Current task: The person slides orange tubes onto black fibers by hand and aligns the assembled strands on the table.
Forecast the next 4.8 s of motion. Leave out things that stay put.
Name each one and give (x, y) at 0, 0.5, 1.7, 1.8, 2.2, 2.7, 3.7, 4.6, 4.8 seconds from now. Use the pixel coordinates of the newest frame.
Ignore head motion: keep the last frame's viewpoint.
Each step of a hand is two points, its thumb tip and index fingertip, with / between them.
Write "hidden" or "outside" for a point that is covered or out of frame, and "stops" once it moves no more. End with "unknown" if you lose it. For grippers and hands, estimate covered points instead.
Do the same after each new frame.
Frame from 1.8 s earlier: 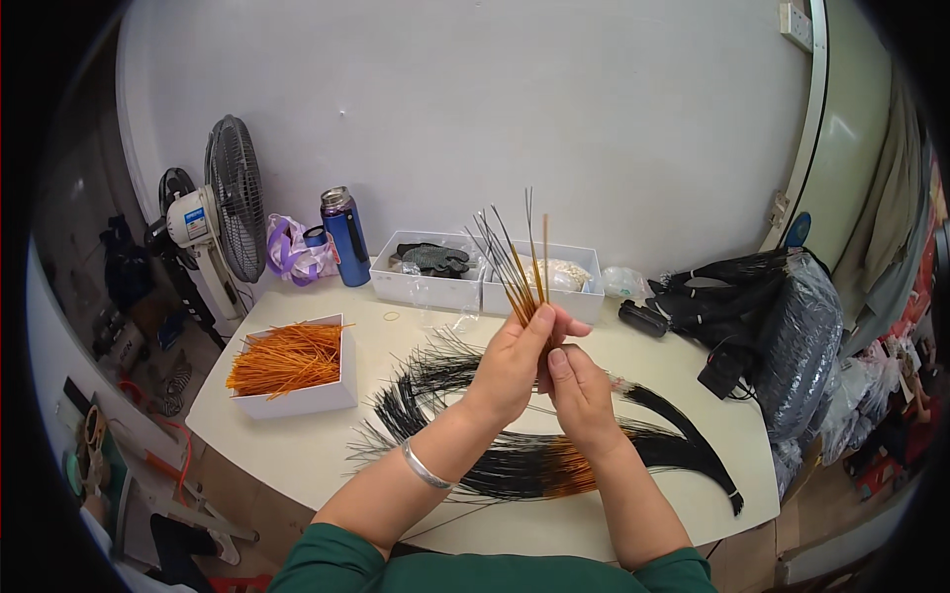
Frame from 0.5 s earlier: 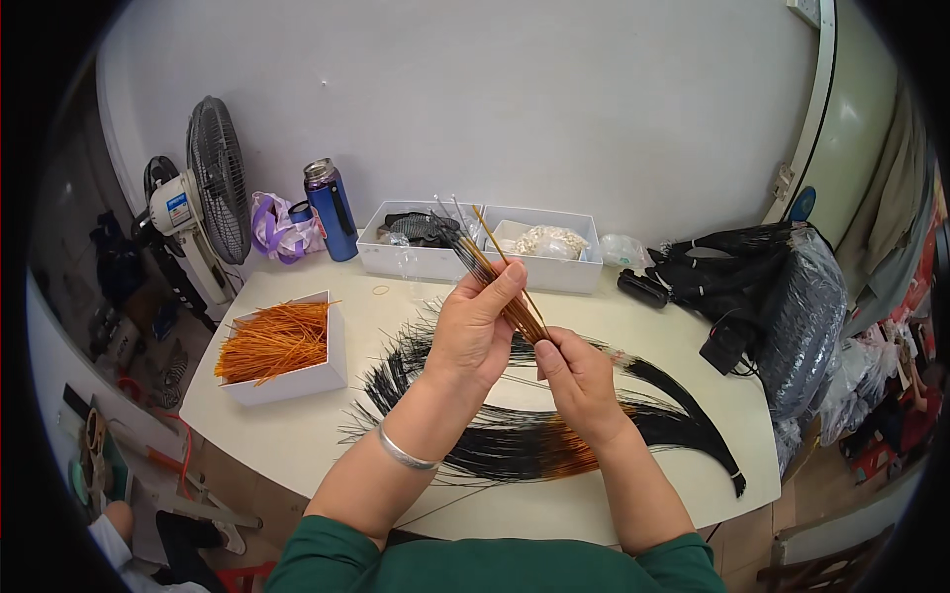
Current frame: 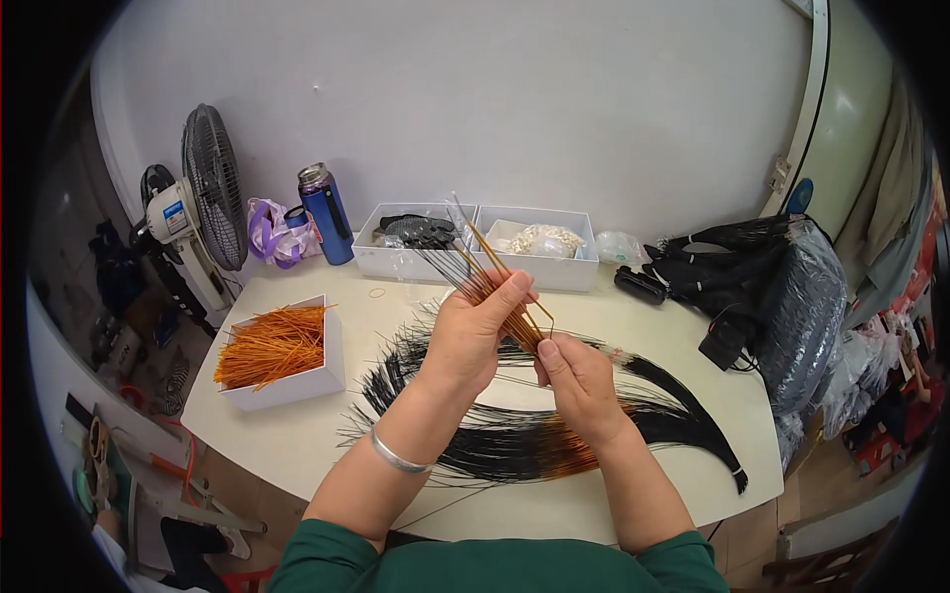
small bunch of black fibers with orange tubes: (511, 316) (500, 313) (492, 328) (489, 329) (498, 331) (511, 323) (510, 332) (521, 331) (524, 337)
left hand: (522, 279)/(522, 281) (543, 312)/(531, 322) (544, 338)/(529, 344) (542, 339)/(526, 345) (551, 346)/(534, 349) (490, 261)/(515, 269) (518, 289)/(529, 295) (424, 244)/(439, 277) (428, 250)/(457, 273)
right hand: (548, 344)/(540, 362) (548, 348)/(533, 360) (538, 359)/(527, 374) (537, 359)/(525, 373) (546, 363)/(524, 360) (547, 354)/(532, 365) (539, 355)/(523, 347) (593, 375)/(609, 383) (590, 376)/(605, 383)

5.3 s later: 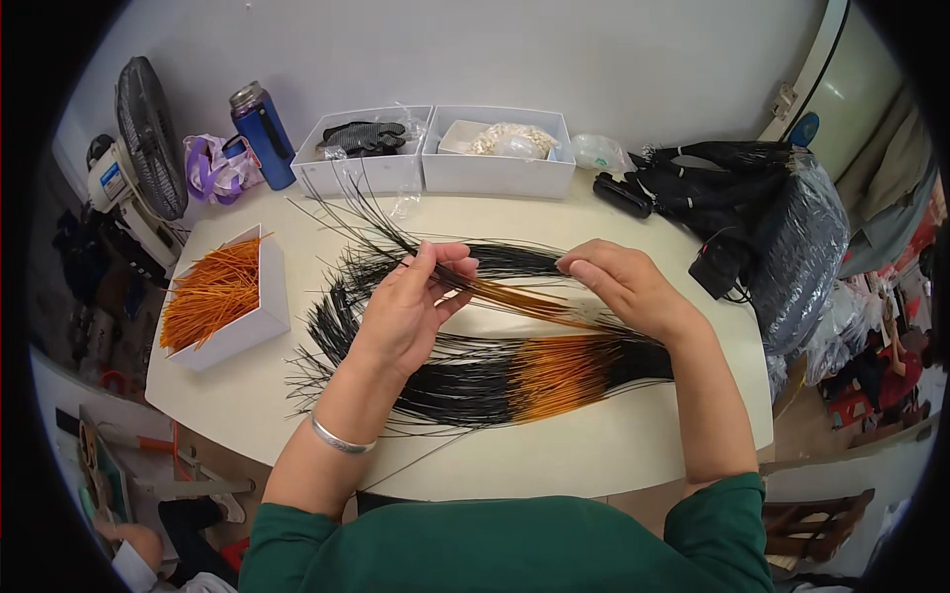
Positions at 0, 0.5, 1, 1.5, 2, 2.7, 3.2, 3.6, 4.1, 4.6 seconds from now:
small bunch of black fibers with orange tubes: (482, 288) (472, 296) (474, 304) (481, 310) (487, 313) stops
left hand: (425, 242)/(459, 255) (421, 254)/(456, 269) (425, 260)/(460, 281) (422, 261)/(454, 287) (425, 263)/(456, 291) (433, 266)/(460, 288) (425, 266)/(450, 283) stops
right hand: (576, 268)/(566, 267) (511, 295)/(517, 289) (533, 290)/(536, 286) (559, 311)/(565, 303) (574, 315)/(576, 307) (578, 323)/(581, 318) (586, 324)/(588, 318) (582, 317)/(583, 319) (591, 315)/(592, 324) (603, 315)/(603, 312)

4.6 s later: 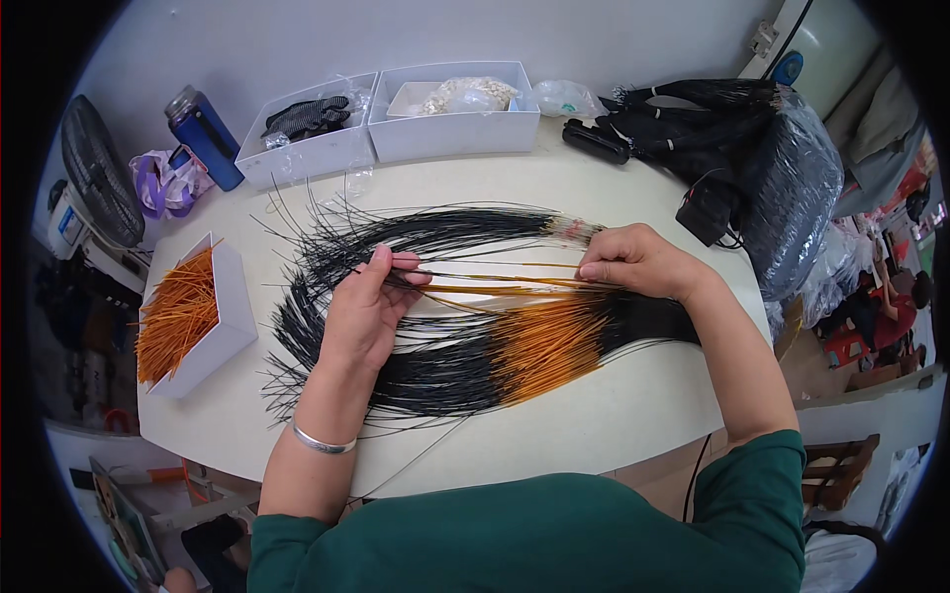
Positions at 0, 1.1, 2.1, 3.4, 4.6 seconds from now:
right hand: (586, 274)/(586, 271) (601, 271)/(601, 279) (546, 293)/(548, 285) (547, 283)/(541, 289) (556, 275)/(561, 273)

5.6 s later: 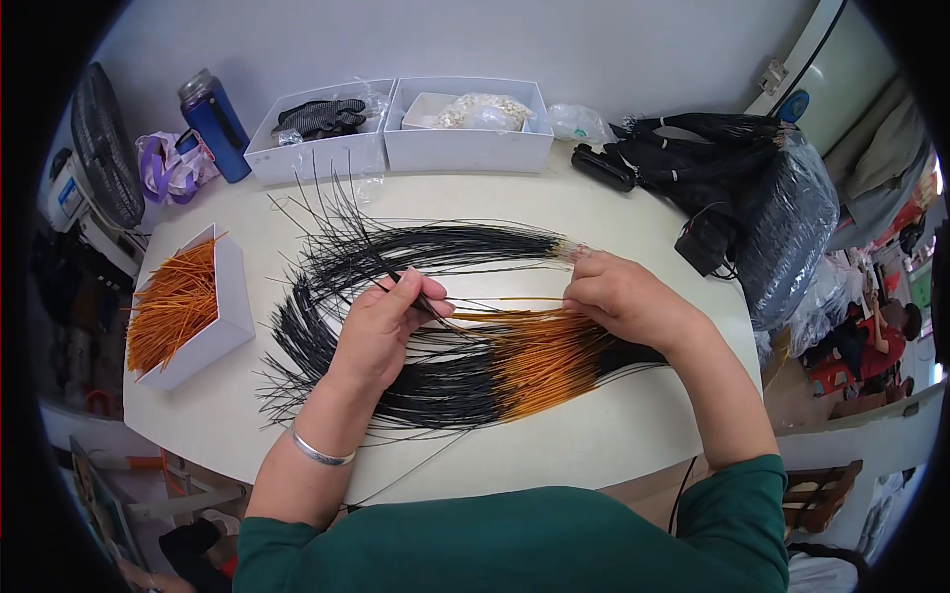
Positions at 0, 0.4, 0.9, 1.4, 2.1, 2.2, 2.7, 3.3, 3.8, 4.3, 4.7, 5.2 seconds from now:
small bunch of black fibers with orange tubes: (471, 314) (471, 314) (469, 315) (472, 313) (475, 315) (476, 316) (475, 323) (468, 322) (463, 311) (459, 302) (460, 293) (463, 293)
left hand: (410, 270)/(436, 294) (410, 269)/(435, 292) (412, 270)/(437, 290) (435, 280)/(455, 282) (455, 293)/(465, 293) (454, 294)/(464, 294) (455, 299)/(465, 309) (431, 279)/(446, 302) (410, 265)/(441, 288) (385, 254)/(404, 296) (406, 264)/(429, 283) (414, 265)/(448, 284)
right hand: (574, 309)/(583, 306) (571, 313)/(587, 307) (575, 314)/(585, 308) (575, 316)/(572, 312) (582, 301)/(582, 296) (578, 303)/(577, 299) (575, 308)/(576, 301) (585, 317)/(590, 312) (581, 317)/(583, 310) (540, 309)/(543, 289) (518, 297)/(521, 291) (534, 286)/(535, 286)

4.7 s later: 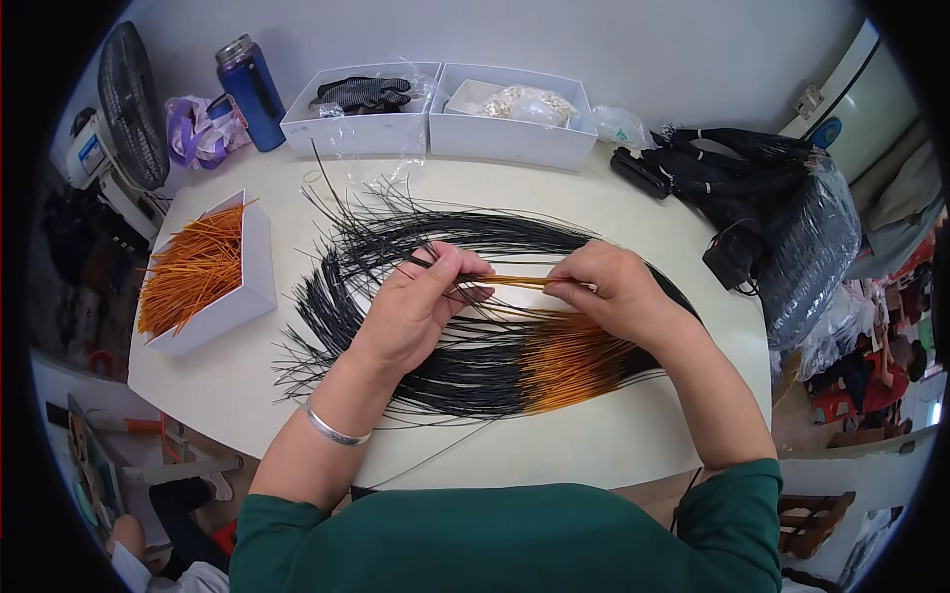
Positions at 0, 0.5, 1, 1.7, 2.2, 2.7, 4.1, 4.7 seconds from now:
left hand: (447, 246)/(468, 268) (455, 248)/(485, 270) (449, 248)/(481, 281) (445, 248)/(474, 280) (450, 251)/(476, 261) (442, 247)/(474, 259) (451, 249)/(485, 262) (457, 259)/(483, 293)
right hand: (554, 290)/(556, 284) (570, 281)/(571, 281) (597, 300)/(603, 293) (624, 313)/(628, 303) (625, 309)/(627, 305) (628, 304)/(625, 307) (566, 275)/(557, 270) (601, 290)/(610, 285)

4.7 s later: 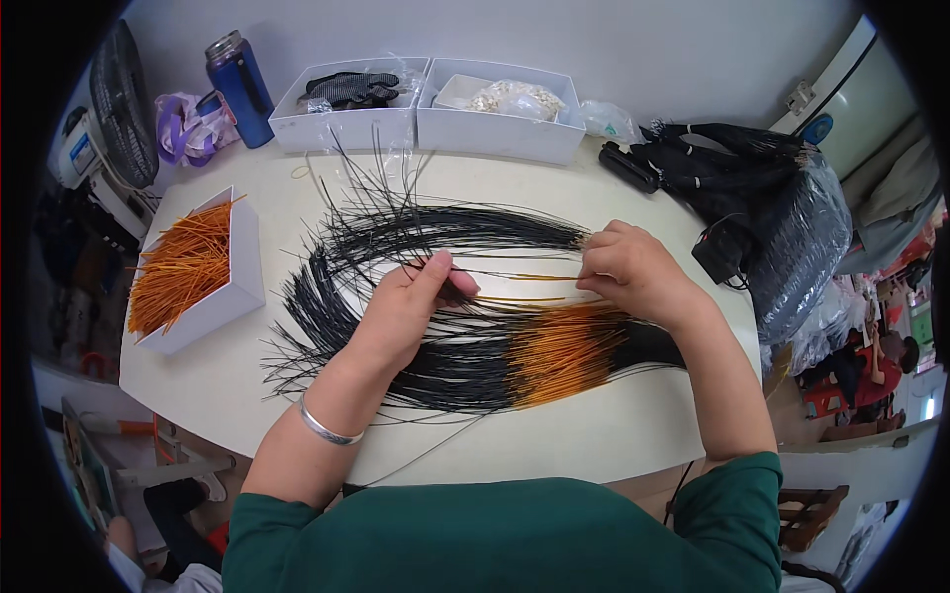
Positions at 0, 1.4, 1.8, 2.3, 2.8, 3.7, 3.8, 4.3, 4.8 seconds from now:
small bunch of black fibers with orange tubes: (484, 294) (479, 290) (477, 297) (480, 303) (477, 295) (479, 306) (477, 308) (470, 317) (470, 291)
left hand: (444, 253)/(470, 287) (421, 237)/(466, 254) (423, 236)/(459, 276) (421, 236)/(451, 277) (420, 233)/(459, 262) (407, 234)/(427, 316) (414, 243)/(432, 321) (438, 277)/(466, 330) (438, 254)/(467, 297)
right hand: (589, 284)/(598, 279) (556, 296)/(555, 279) (579, 287)/(586, 284) (615, 295)/(622, 292) (608, 296)/(612, 293) (545, 309)/(546, 302) (543, 300)/(546, 297) (522, 324)/(514, 317) (528, 300)/(531, 291)

